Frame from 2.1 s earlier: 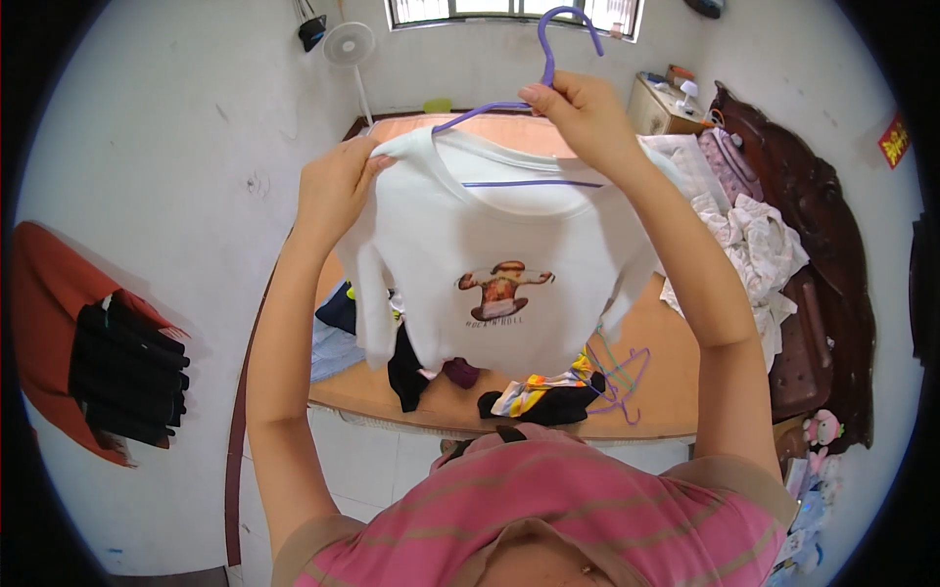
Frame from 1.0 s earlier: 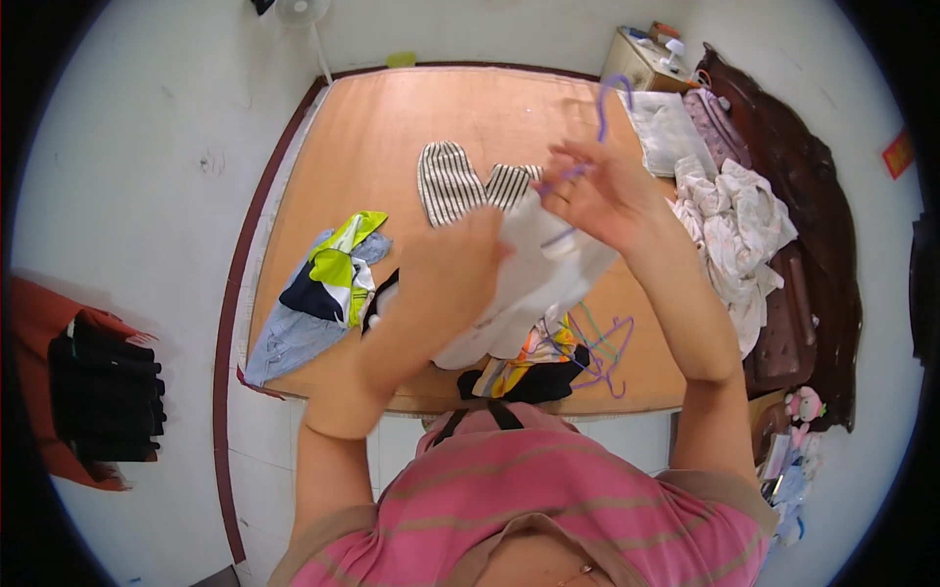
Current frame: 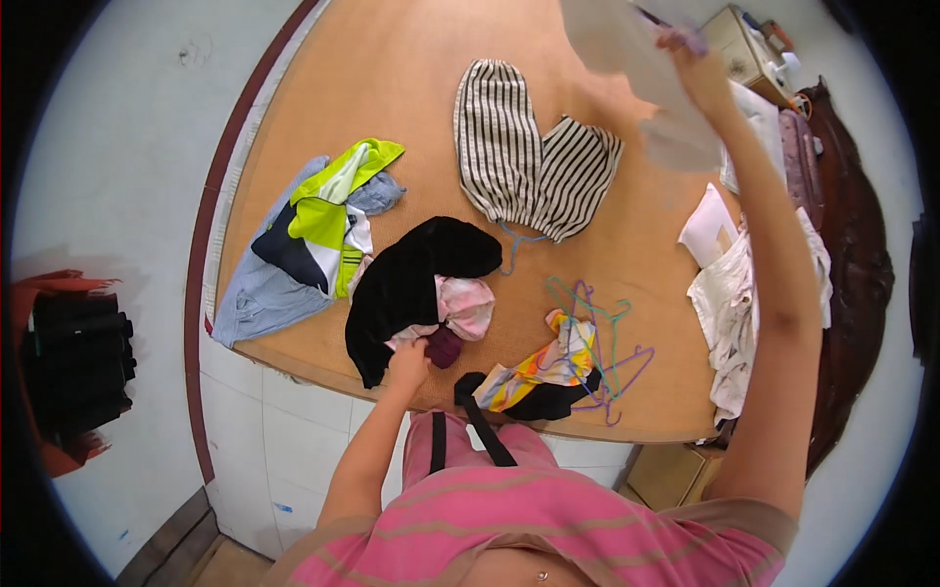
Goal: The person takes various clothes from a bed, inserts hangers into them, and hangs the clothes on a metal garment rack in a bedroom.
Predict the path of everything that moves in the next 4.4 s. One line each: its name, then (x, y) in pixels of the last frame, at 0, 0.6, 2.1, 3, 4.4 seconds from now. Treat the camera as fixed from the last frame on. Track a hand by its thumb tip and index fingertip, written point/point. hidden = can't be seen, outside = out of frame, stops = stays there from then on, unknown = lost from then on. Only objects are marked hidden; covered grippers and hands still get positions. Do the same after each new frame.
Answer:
white sweatshirt with bear print: (632, 66) (520, 135) (533, 130) stops
purple plastic hanger: (679, 35) (515, 232) stops
black shorts: (404, 286) (407, 270) (330, 346) (496, 367) (697, 381)
teal plastic hanger: (599, 323) (599, 323) (599, 323) (616, 358) (651, 404)
left hand: (428, 360)/(424, 342) (425, 306)/(420, 292) (283, 344)/(281, 313) (445, 378)/(424, 342) (531, 407)/(519, 391)
right hand: (668, 42)/(667, 40) (523, 249)/(524, 234) (597, 380)/(602, 374) (647, 428)/(650, 424) (741, 516)/(737, 509)

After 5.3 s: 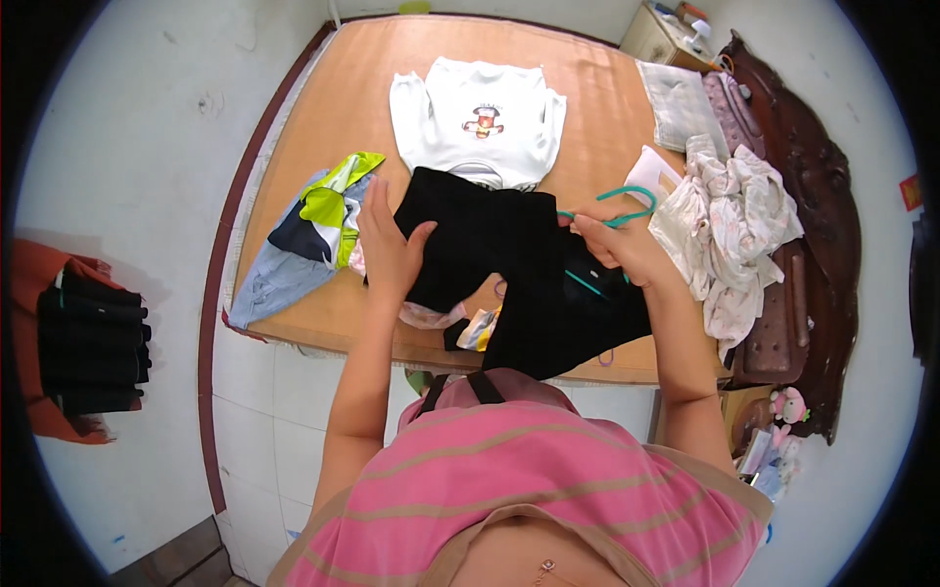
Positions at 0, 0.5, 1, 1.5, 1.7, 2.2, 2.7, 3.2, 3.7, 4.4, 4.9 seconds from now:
white sweatshirt with bear print: (479, 123) (479, 123) (479, 123) (479, 123) (479, 123) (442, 110) (501, 68) (574, 421) outside outside outside
purple plastic hanger: (474, 204) (474, 204) (474, 204) (474, 204) (474, 204) (482, 182) (814, 104) (703, 580) outside outside outside
striped pants on a blue hanger: (475, 198) (475, 198) (475, 198) (475, 198) (475, 198) (450, 186) (639, 164) (610, 529) outside outside outside
black shorts: (521, 271) (543, 284) (563, 123) (494, 151) (488, 155) (477, 142) (531, 220) (669, 495) outside outside outside
teal plastic hanger: (595, 223) (595, 244) (566, 77) (475, 204) (474, 212) (481, 178) (563, 303) outside outside outside outside
pink and white patterned garment: (429, 313) (409, 271) (412, 281) (412, 281) (412, 281) (412, 281) (412, 281) (412, 281) (412, 281) (412, 281) hidden
left hand: (431, 225)/(392, 189) (441, 313)/(438, 301) (436, 334)/(432, 324) (436, 308)/(424, 289) (432, 309)/(424, 288) (434, 310)/(427, 295) (457, 264)/(438, 253) (509, 449)/(510, 439) (485, 550)/(495, 550) outside outside
right hand: (577, 219)/(565, 222) (605, 241)/(603, 249) (571, 87)/(572, 80) (495, 212)/(487, 202) (493, 213)/(486, 204) (492, 181)/(492, 176) (830, 163)/(838, 162) outside outside outside outside

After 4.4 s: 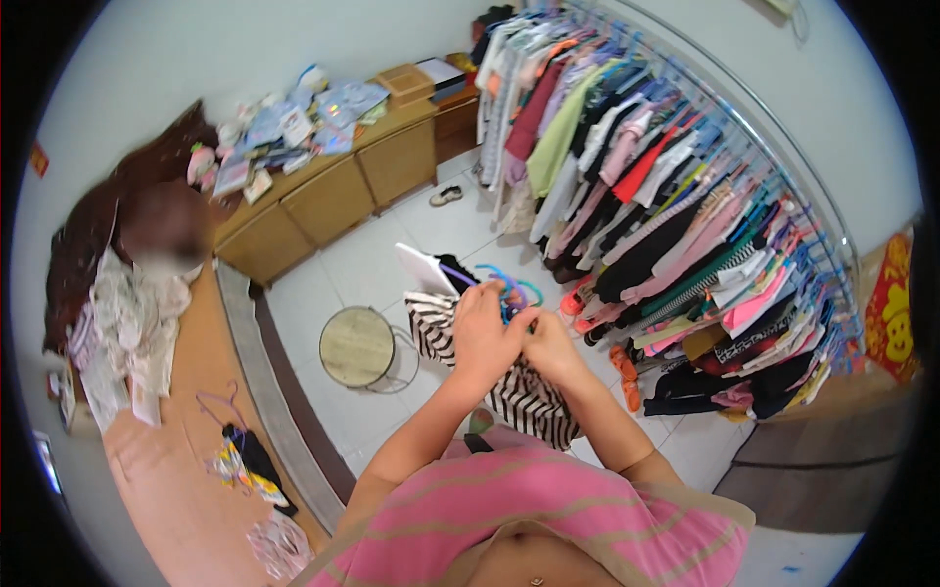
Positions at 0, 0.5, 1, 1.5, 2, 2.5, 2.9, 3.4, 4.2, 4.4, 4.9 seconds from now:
white sweatshirt with bear print: (426, 271) (508, 157) (441, 61) (434, 14) (449, 2) outside outside outside stops
purple plastic hanger: (470, 280) (511, 210) (451, 117) (437, 53) (478, 12) (510, 1) outside outside (534, 10) stops
striped pants on a blue hanger: (507, 384) (515, 266) (453, 155) (438, 78) (450, 24) (459, 12) (458, 12) (493, 6) stops
black shorts: (455, 273) (524, 183) (485, 186) (453, 95) (456, 42) (463, 19) (472, 20) (496, 23) (500, 35) (501, 44) (474, 16)
teal plastic hanger: (507, 291) (521, 223) (456, 120) (441, 55) (479, 13) outside outside outside (544, 1) (543, 9) outside
left hand: (530, 311)/(500, 287) (537, 226)/(533, 204) (464, 124)/(464, 110) (433, 70)/(423, 54) (446, 48)/(453, 55) (465, 18)/(479, 27) outside/(488, 5) (488, 23)/(491, 16) (486, 27)/(490, 22) (489, 29)/(492, 25) (477, 30)/(481, 27)
right hand: (506, 330)/(503, 320) (511, 251)/(512, 234) (451, 143)/(447, 149) (435, 63)/(427, 70) (472, 18)/(464, 22) (500, 2)/(494, 5) outside outside/(517, 1) (534, 2)/(534, 14) (536, 10)/(539, 22) outside

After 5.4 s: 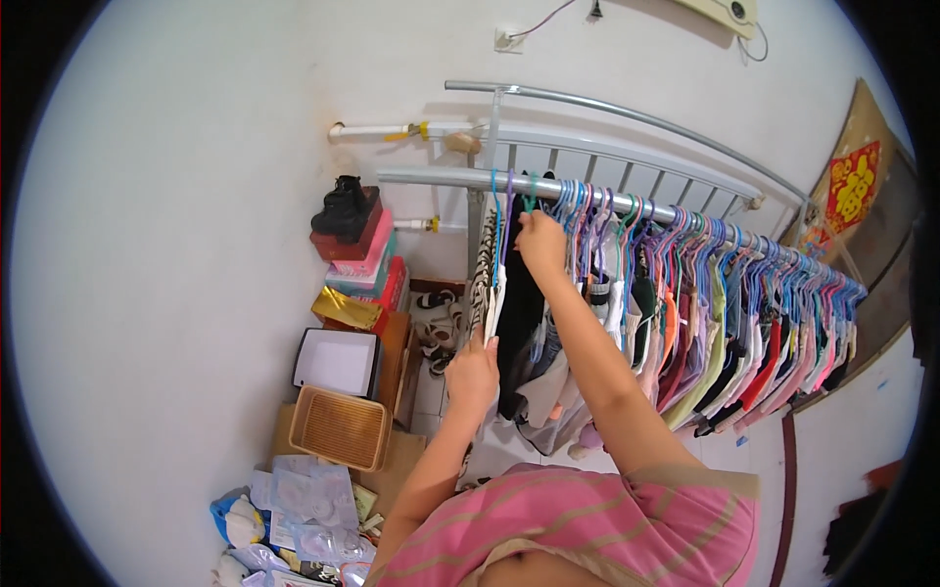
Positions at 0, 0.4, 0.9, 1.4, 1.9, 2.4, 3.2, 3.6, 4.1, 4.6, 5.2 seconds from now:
white sweatshirt with bear print: (496, 305) (496, 376) (496, 376) (496, 376) (496, 376) hidden hidden hidden hidden hidden hidden
striped pants on a blue hanger: (482, 279) (483, 254) (483, 254) (483, 254) hidden hidden hidden hidden hidden hidden hidden
black shorts: (519, 316) (522, 293) (522, 293) (522, 293) hidden hidden hidden hidden hidden hidden hidden
left hand: (494, 341)/(479, 329) (467, 363)/(453, 351) (493, 460)/(478, 463) (563, 580)/(553, 586) outside outside outside outside unknown
right hand: (524, 215)/(529, 229) (469, 308)/(469, 285) (454, 404)/(450, 400) (520, 554)/(513, 551) outside outside outside outside unknown

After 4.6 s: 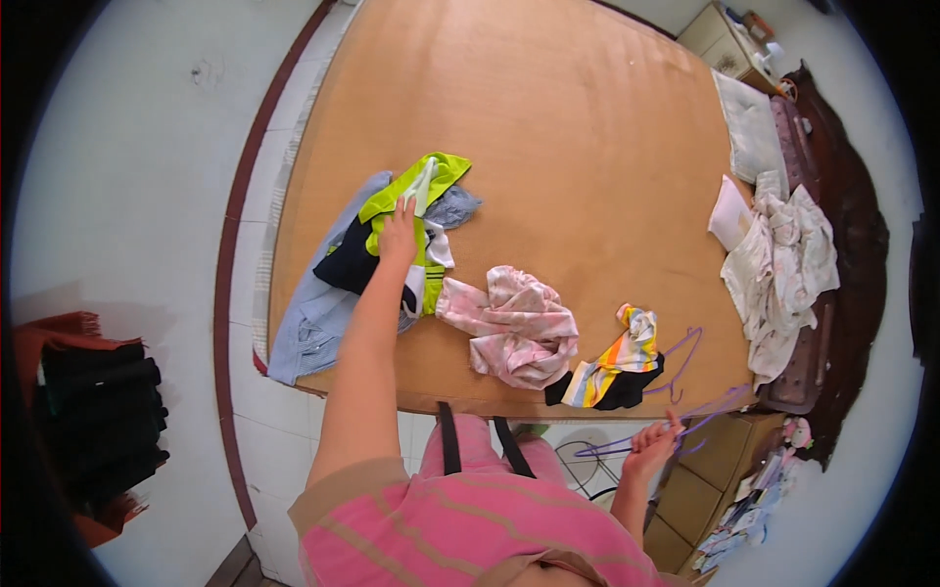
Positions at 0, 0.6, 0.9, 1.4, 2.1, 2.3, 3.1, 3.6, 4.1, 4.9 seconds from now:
lime green and navy jacket: (394, 235) (413, 316) (410, 319) (412, 315) (630, 483) (679, 503) (688, 465) (657, 417) (685, 440) (731, 439)
purple plastic hanger: (664, 429) (588, 369) (587, 383) (590, 405) (644, 452) (713, 464) (779, 413) (748, 444) (696, 444) (734, 452)
left hand: (406, 235)/(412, 201) (441, 393)/(423, 382) (450, 376)/(425, 347) (454, 342)/(454, 329) (632, 476)/(637, 466) (653, 479)/(665, 473) (637, 415)/(665, 398) (674, 376)/(674, 354) (697, 445)/(727, 432) (689, 479)/(716, 459)
right hand: (683, 426)/(671, 412) (606, 393)/(595, 382) (607, 400)/(596, 393) (608, 412)/(602, 404) (666, 449)/(674, 445) (706, 481)/(720, 480) (731, 455)/(742, 457) (748, 457)/(741, 451) (692, 446)/(687, 436) (737, 455)/(732, 437)

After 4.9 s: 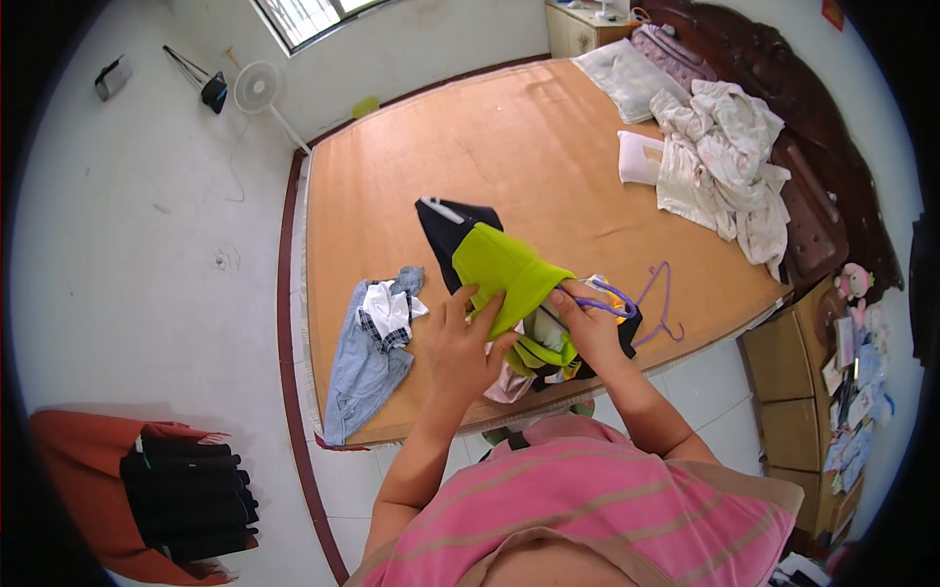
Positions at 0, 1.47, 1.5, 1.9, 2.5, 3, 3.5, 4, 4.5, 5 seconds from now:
lime green and navy jacket: (507, 279) (497, 302) (493, 300) (483, 334) (580, 347) (613, 208) (574, 162) (571, 207) stops
purple plastic hanger: (585, 301) (443, 300) (426, 292) (494, 299) (610, 285) (646, 88) (613, 201) (590, 268) stops
purple plastic hanger: (658, 304) (658, 304) (658, 304) (658, 304) (658, 304) (658, 304) (658, 304) (656, 316) (630, 293) (617, 266)
yellow striped and black garment: (605, 316) (605, 316) (605, 316) (605, 316) (605, 316) (605, 316) (605, 316) (605, 316) (585, 322) (575, 306)
left hand: (497, 328)/(494, 297) (397, 344)/(388, 342) (392, 341)/(383, 340) (443, 338)/(431, 328) (453, 390)/(451, 378) (468, 373)/(456, 371) (514, 406)/(505, 407) (525, 411)/(516, 411) (534, 394)/(527, 391) (512, 385)/(507, 382)
right hand: (552, 293)/(548, 286) (577, 238)/(575, 236) (566, 254)/(570, 246) (518, 318)/(513, 281) (587, 274)/(592, 278) (630, 87)/(638, 98) (606, 187)/(606, 180) (632, 352)/(635, 355) (612, 307)/(597, 312) (598, 295)/(591, 294)

